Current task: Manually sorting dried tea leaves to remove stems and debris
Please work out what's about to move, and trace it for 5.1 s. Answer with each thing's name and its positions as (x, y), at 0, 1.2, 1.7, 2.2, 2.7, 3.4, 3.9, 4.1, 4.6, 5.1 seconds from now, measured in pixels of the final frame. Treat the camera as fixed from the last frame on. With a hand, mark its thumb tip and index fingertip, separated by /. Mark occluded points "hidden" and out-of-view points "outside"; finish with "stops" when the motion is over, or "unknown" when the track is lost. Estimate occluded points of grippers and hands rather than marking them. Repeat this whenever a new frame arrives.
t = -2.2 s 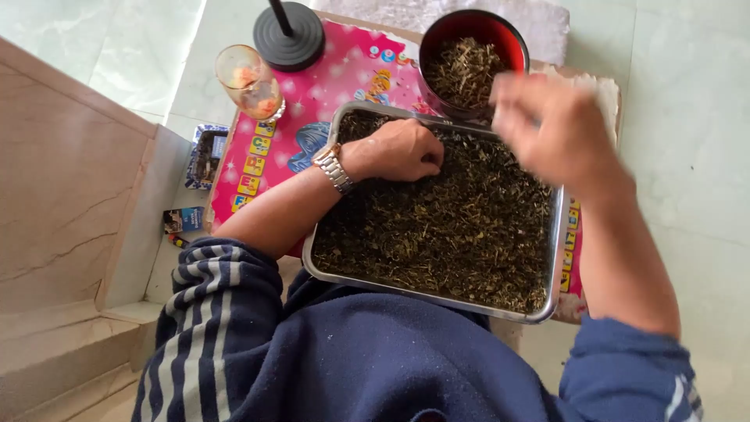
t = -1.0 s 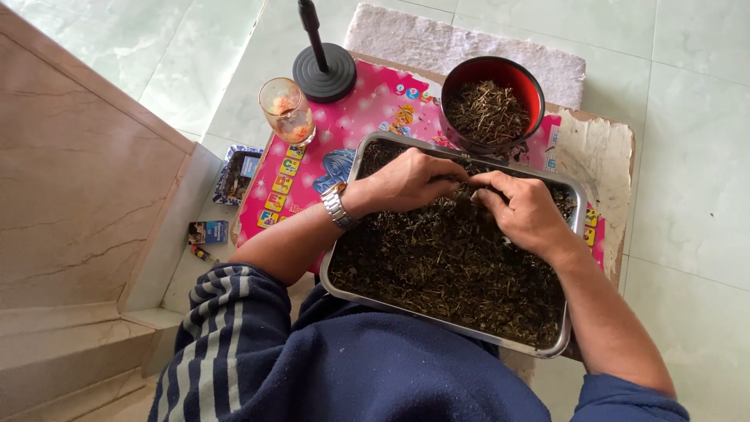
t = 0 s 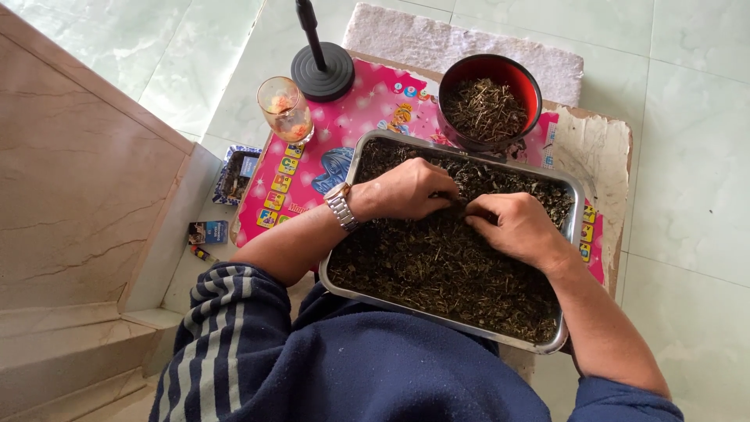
left hand: (450, 206)/(453, 200) (455, 203)/(453, 197) (460, 205)/(442, 200) (454, 208)/(469, 190) (461, 196)/(456, 198) (447, 220)/(453, 211) (452, 209)/(453, 204) (454, 206)/(453, 199) (459, 205)/(430, 200) (446, 225)/(469, 196)
right hand: (468, 218)/(464, 213) (451, 228)/(461, 211) (459, 213)/(464, 210) (464, 215)/(461, 207) (475, 202)/(485, 202) (462, 220)/(460, 216) (464, 224)/(474, 212) (463, 223)/(461, 215) (462, 207)/(477, 223) (464, 232)/(461, 208)

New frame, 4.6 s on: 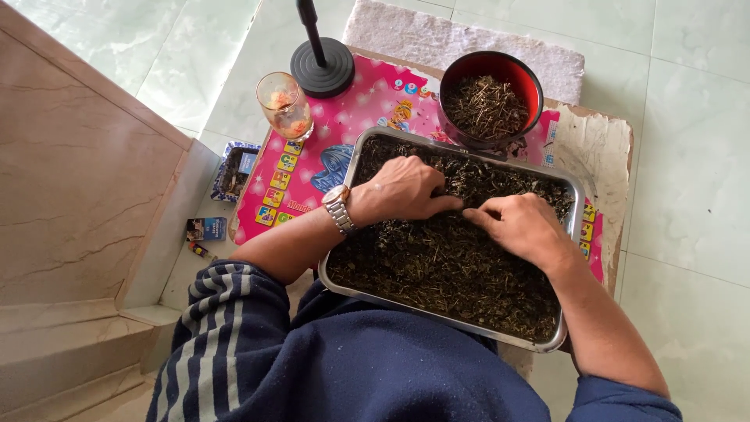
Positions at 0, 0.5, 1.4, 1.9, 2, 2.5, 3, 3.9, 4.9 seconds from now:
left hand: (460, 201)/(430, 197) (446, 222)/(470, 193) (432, 249)/(425, 248) (444, 231)/(439, 233) (445, 225)/(443, 228) (450, 218)/(452, 217) (463, 191)/(453, 185) (446, 174)/(443, 176) (435, 196)/(442, 197)
right hand: (462, 204)/(478, 219) (465, 229)/(461, 205) (518, 286)/(508, 282) (505, 274)/(512, 279) (504, 274)/(510, 277) (501, 273)/(502, 271) (494, 222)/(497, 220) (491, 203)/(488, 187) (457, 214)/(457, 207)

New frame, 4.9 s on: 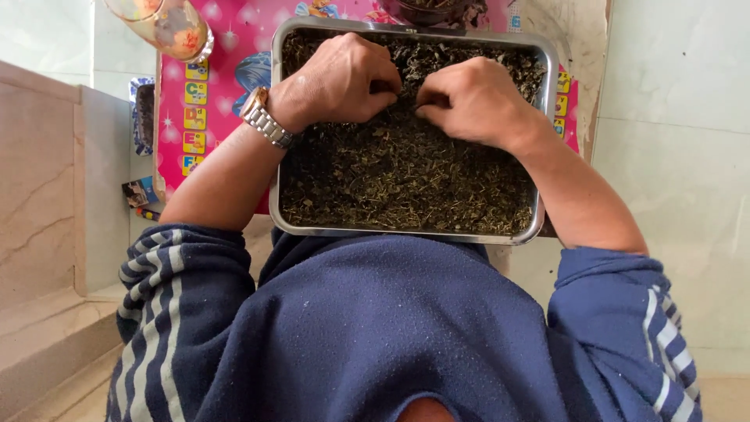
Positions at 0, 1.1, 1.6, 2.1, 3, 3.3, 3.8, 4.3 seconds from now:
left hand: (386, 95)/(394, 94) (377, 117)/(383, 125) (379, 66)/(388, 68) outside/(516, 6) (412, 89)/(404, 85) (378, 116)/(377, 107) (395, 95)/(393, 84) (392, 108)/(392, 87)
right hand: (417, 112)/(415, 103) (421, 118)/(414, 107) (420, 120)/(415, 115) (415, 125)/(409, 124) (420, 124)/(418, 119) (424, 116)/(406, 103) (427, 103)/(415, 98) (426, 96)/(411, 84)

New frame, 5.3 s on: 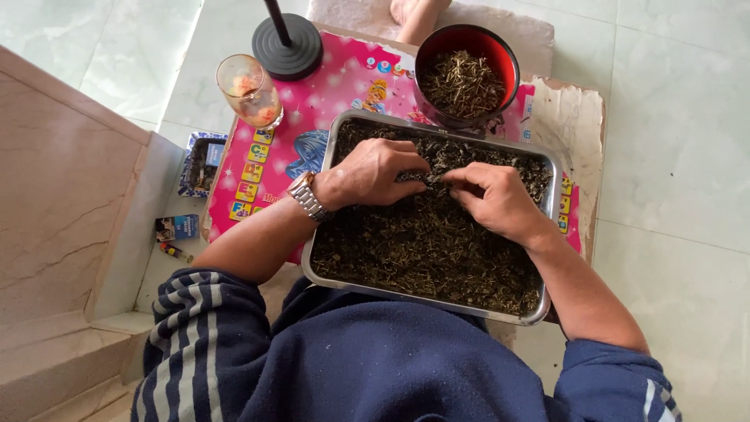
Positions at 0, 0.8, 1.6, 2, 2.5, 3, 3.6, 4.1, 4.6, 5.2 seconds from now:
left hand: (425, 187)/(426, 172) (449, 190)/(444, 190) (456, 193)/(446, 186) (427, 161)/(428, 162) (444, 207)/(450, 181) (410, 187)/(427, 176) (420, 208)/(407, 216) (418, 191)/(415, 189) (423, 178)/(414, 188) (405, 150)/(404, 153)
right hand: (452, 190)/(441, 175) (450, 196)/(453, 141) (490, 119)/(501, 91) (508, 116)/(504, 98) (462, 201)/(461, 172) (507, 174)/(486, 151) (483, 176)/(477, 168) (471, 167)/(470, 172) (480, 113)/(500, 129) (443, 174)/(449, 176)

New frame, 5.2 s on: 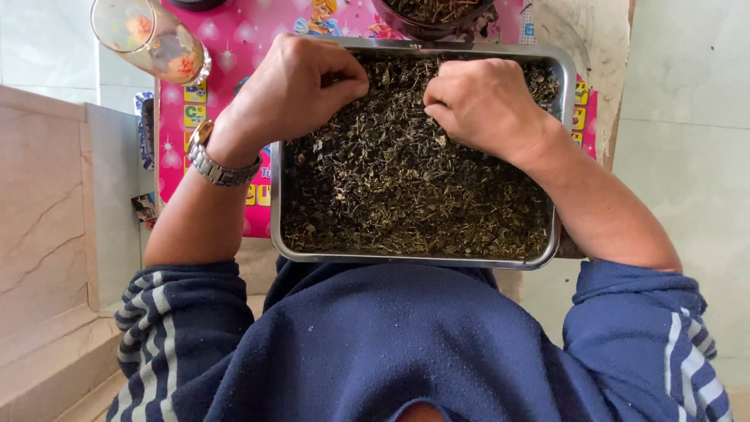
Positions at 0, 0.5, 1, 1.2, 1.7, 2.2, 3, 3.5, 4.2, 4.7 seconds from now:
left hand: (363, 86)/(363, 89) (386, 29)/(369, 60) (328, 107)/(303, 118) (377, 145)/(366, 99) (412, 152)/(449, 112) (374, 225)/(342, 207) (371, 136)/(356, 135) (371, 101)/(374, 111) (359, 130)/(359, 135) (414, 111)/(418, 96)
right hand: (422, 104)/(431, 105) (437, 126)/(436, 120) (441, 131)/(444, 107) (422, 154)/(432, 112) (487, 131)/(474, 81) (480, 135)/(473, 124) (474, 117)/(474, 123) (487, 102)/(481, 107) (488, 51)/(488, 55) (497, 39)/(489, 23)

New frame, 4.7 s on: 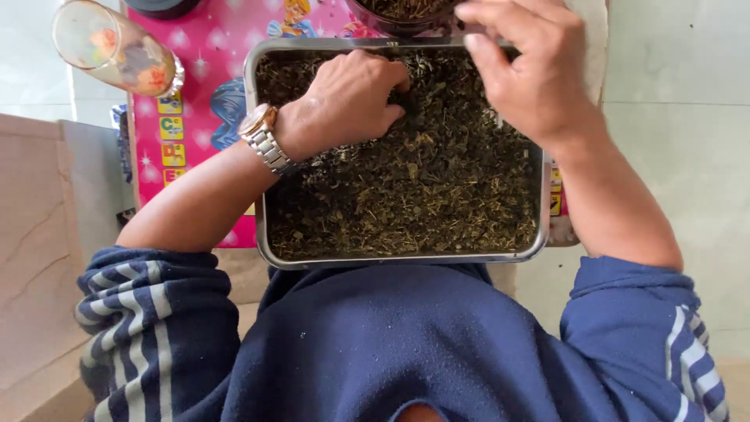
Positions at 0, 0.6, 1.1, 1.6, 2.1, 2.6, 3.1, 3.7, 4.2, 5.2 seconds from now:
left hand: (394, 107)/(396, 92) (359, 115)/(368, 117) (369, 142)/(366, 131) (364, 127)/(362, 110) (364, 129)/(360, 109) (353, 153)/(352, 112) (354, 170)/(379, 100) (346, 138)/(352, 141) (361, 147)/(350, 155) (364, 162)/(353, 161)
right hand: (469, 28)/(459, 13) (473, 67)/(469, 79) (468, 84)/(463, 95) (509, 29)/(505, 70) (464, 106)/(461, 112) (487, 136)/(484, 118) (437, 155)/(419, 138) (424, 125)/(414, 116) (408, 153)/(409, 151) (417, 119)/(429, 140)

